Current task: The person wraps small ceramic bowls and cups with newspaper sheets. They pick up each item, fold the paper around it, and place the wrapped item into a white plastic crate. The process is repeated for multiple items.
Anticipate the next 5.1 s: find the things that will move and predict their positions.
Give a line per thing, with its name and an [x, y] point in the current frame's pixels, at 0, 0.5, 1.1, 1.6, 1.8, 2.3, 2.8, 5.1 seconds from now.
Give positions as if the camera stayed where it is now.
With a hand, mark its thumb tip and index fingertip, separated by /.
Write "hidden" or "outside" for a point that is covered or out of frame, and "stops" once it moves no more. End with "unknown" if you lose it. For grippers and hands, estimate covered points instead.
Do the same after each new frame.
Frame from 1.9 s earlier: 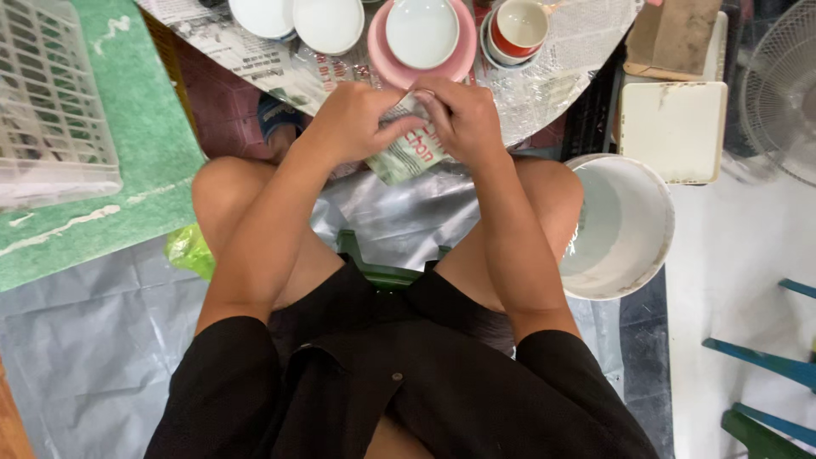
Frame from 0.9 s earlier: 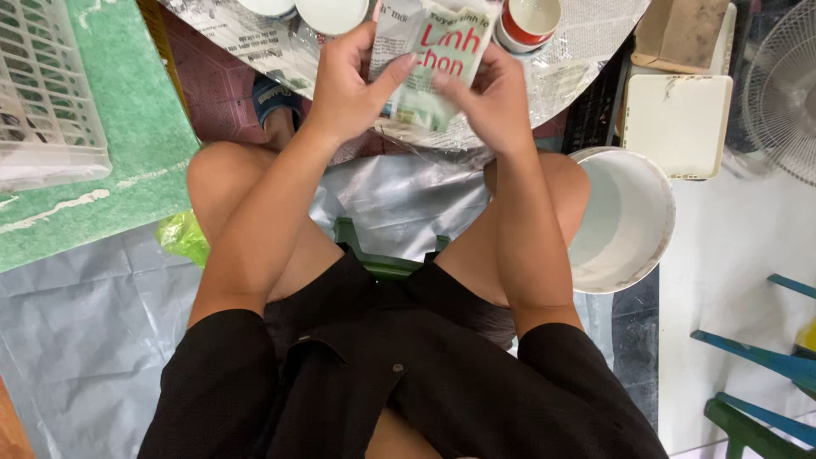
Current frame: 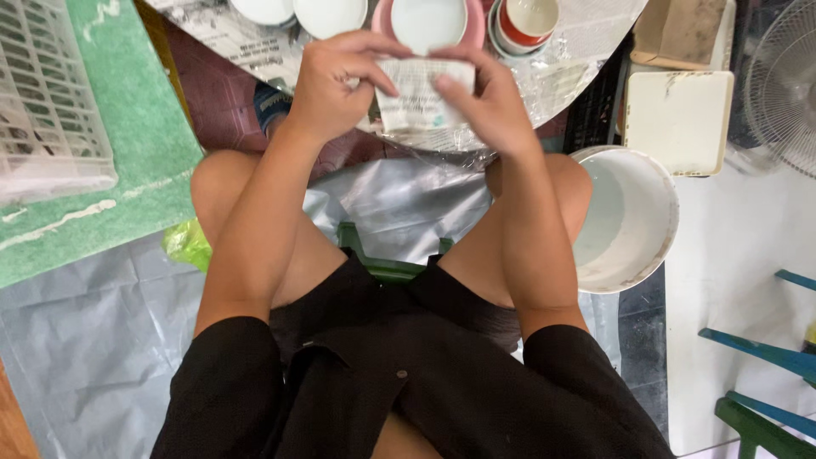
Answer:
small newspaper piece with red and green print: [423, 94] [417, 85] [406, 96] [405, 89] [407, 91] [421, 83] [416, 72] hidden
left hand: [372, 75]/[396, 80] [393, 72]/[393, 62] [394, 71]/[399, 58] [401, 52]/[393, 46] [403, 52]/[391, 58] [404, 69]/[401, 63] [379, 69]/[405, 69] outside
right hand: [445, 71]/[440, 44] [434, 76]/[431, 58] [426, 87]/[425, 63] [428, 62]/[423, 60] [438, 53]/[431, 59] [424, 65]/[434, 39] [447, 64]/[428, 46] [224, 293]/[196, 278]

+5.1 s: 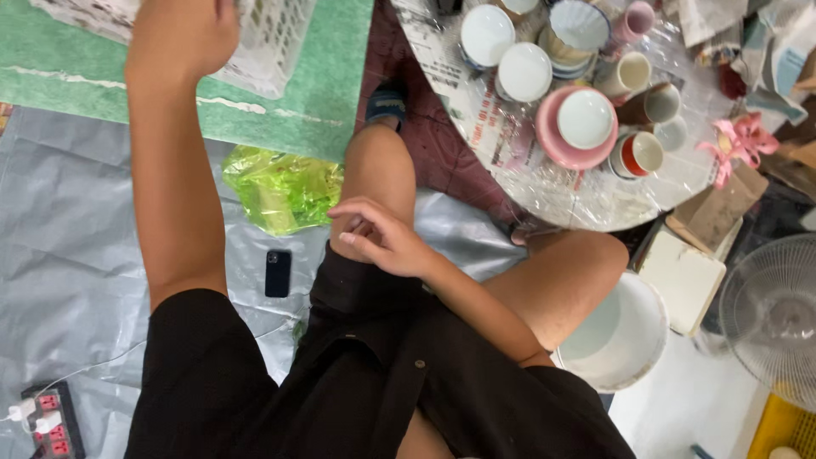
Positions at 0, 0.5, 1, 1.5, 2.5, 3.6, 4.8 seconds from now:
large newspaper sheet with blue panel: hidden hidden hidden hidden hidden outside [622, 115]
wide white dish with dark rim: hidden hidden hidden hidden hidden outside [577, 159]
left hand: outside [477, 204]/[503, 198] outside [683, 297]/[672, 285] [615, 217]/[663, 198] [621, 199]/[647, 174] [515, 143]/[528, 138]
right hand: [347, 239]/[333, 215] [406, 227]/[399, 202] [516, 233]/[523, 208] [562, 234]/[570, 212] unknown

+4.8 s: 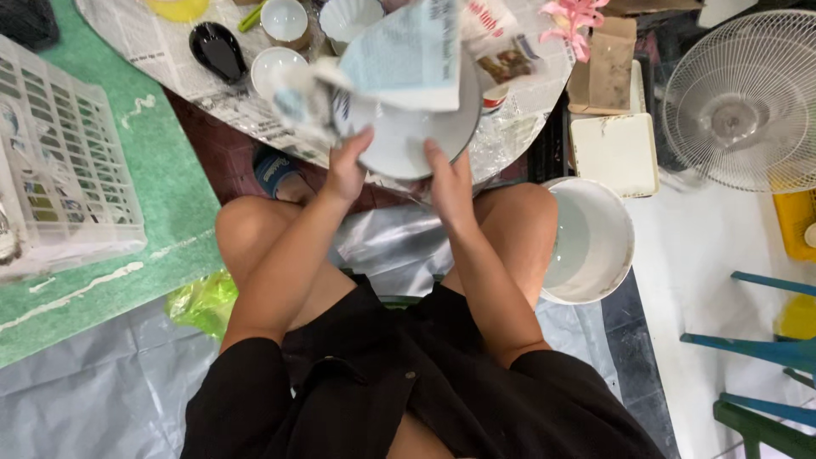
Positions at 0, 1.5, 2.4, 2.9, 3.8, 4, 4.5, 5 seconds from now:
large newspaper sheet with blue panel: [414, 57] [382, 120] [390, 122] [416, 121] [388, 123] [389, 131] [397, 140] [418, 133]
wide white dish with dark rim: [408, 115] [526, 21] hidden hidden hidden hidden hidden hidden
left hand: [353, 135]/[368, 121] [311, 101]/[325, 94] [322, 91]/[316, 71] [349, 98]/[336, 77] [328, 112]/[321, 91] [326, 108]/[322, 96] [300, 92]/[297, 95] [291, 99]/[305, 98]
right hand: [428, 141]/[425, 132] [549, 12]/[535, 27] [490, 95]/[490, 47] [502, 90]/[500, 81] [486, 88]/[553, 62] [489, 101]/[515, 89] [489, 105]/[498, 77] [512, 88]/[513, 71]

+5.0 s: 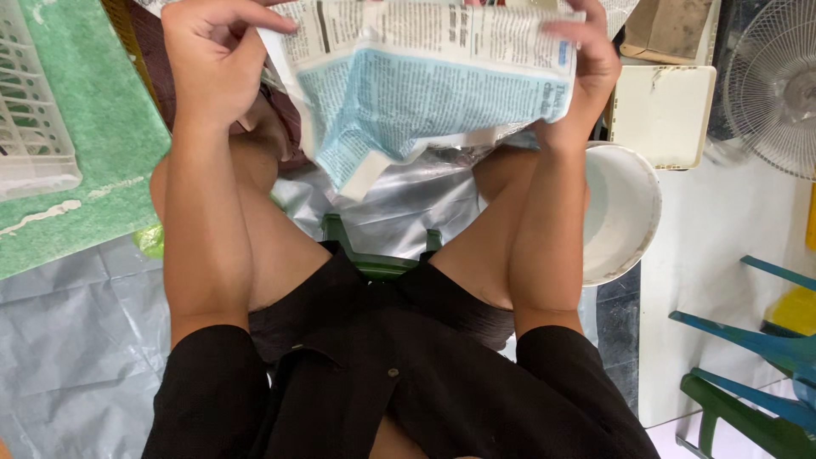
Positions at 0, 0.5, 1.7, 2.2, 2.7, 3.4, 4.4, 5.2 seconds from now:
large newspaper sheet with blue panel: [427, 89] [359, 76] [345, 67] [413, 44] [416, 44] [424, 23] [407, 32] [358, 59]
left hand: [263, 24]/[281, 25] outside unknown
right hand: [558, 40]/[565, 16] [518, 97]/[531, 26] [461, 73]/[478, 65] [520, 49]/[541, 47] [528, 58]/[549, 34] [543, 39]/[556, 38] [513, 48]/outside [472, 115]/[478, 87]

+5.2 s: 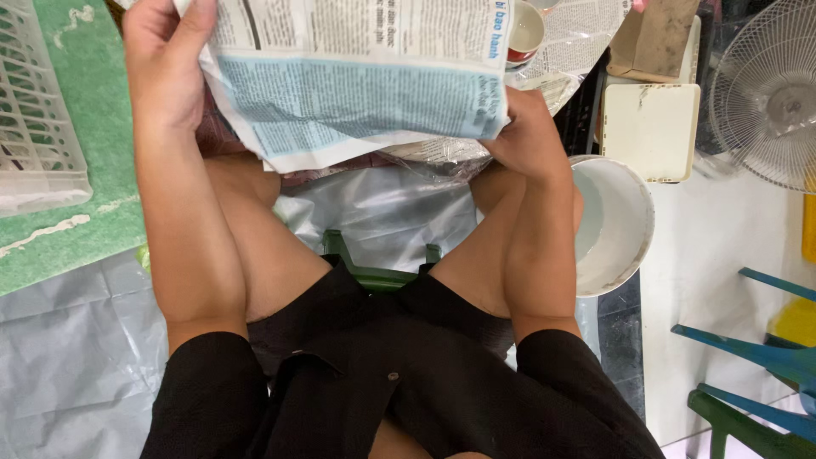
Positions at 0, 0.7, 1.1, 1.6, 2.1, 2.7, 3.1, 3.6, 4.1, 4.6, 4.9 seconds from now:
large newspaper sheet with blue panel: [357, 77] [383, 120] [376, 132] [392, 130] [412, 175] [429, 158] [419, 185] [424, 193] [407, 109] [392, 88] [374, 76]
left hand: outside [254, 25]/[253, 10] [277, 46]/[271, 39] [280, 50]/[275, 36] [404, 143]/[390, 68] [346, 87]/[327, 83] [407, 118]/[393, 105] [381, 135]/[370, 110] [342, 71]/[336, 57] [315, 50]/[311, 40] [289, 33]/[287, 17]
right hand: [465, 127]/[470, 101] [539, 57]/[551, 35] [471, 121]/[466, 83] [521, 74]/[530, 58] [474, 106]/[480, 97] [539, 60]/[552, 56] [474, 86]/[482, 76] [497, 85]/[510, 76] [478, 93]/[525, 29] [457, 104]/[460, 87] [440, 133]/[437, 95]

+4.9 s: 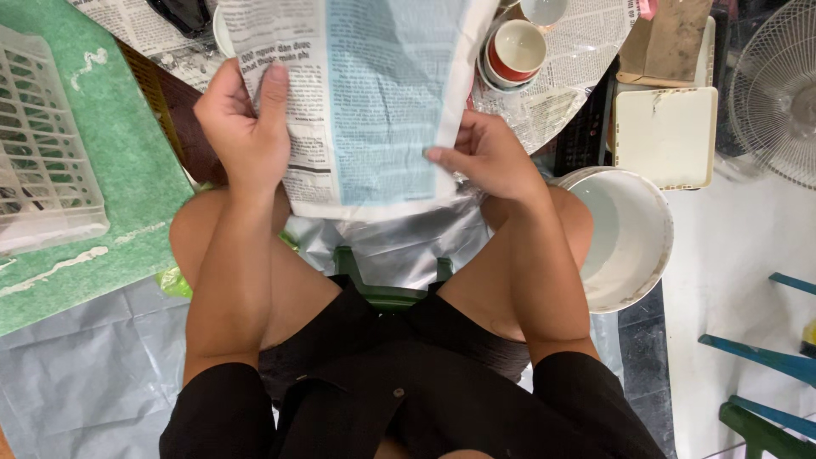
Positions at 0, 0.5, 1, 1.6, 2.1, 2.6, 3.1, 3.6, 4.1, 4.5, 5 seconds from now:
large newspaper sheet with blue panel: [363, 102] [399, 103] [408, 168] [394, 161] [393, 173] [408, 170] [420, 136] [390, 154] [402, 106] [401, 114] [409, 100]
left hand: [277, 68]/[275, 52] [330, 100]/[332, 87] [302, 126]/[326, 120] [292, 125]/[322, 127] [378, 156]/[374, 121] [385, 153]/[367, 128] [316, 108]/[312, 49] [316, 98]/[325, 87] [329, 112]/[335, 103] [331, 98]/[332, 87] [338, 98]/[331, 85]
right hand: [433, 152]/[428, 115] [470, 105]/[470, 80] [482, 116]/[482, 105] [460, 129]/[469, 83] [428, 146]/[428, 124] [445, 114]/[451, 104] [507, 73]/[498, 67] [445, 149]/[486, 65] [483, 98]/[479, 87] [471, 100]/[475, 98] [487, 83]/[500, 87]

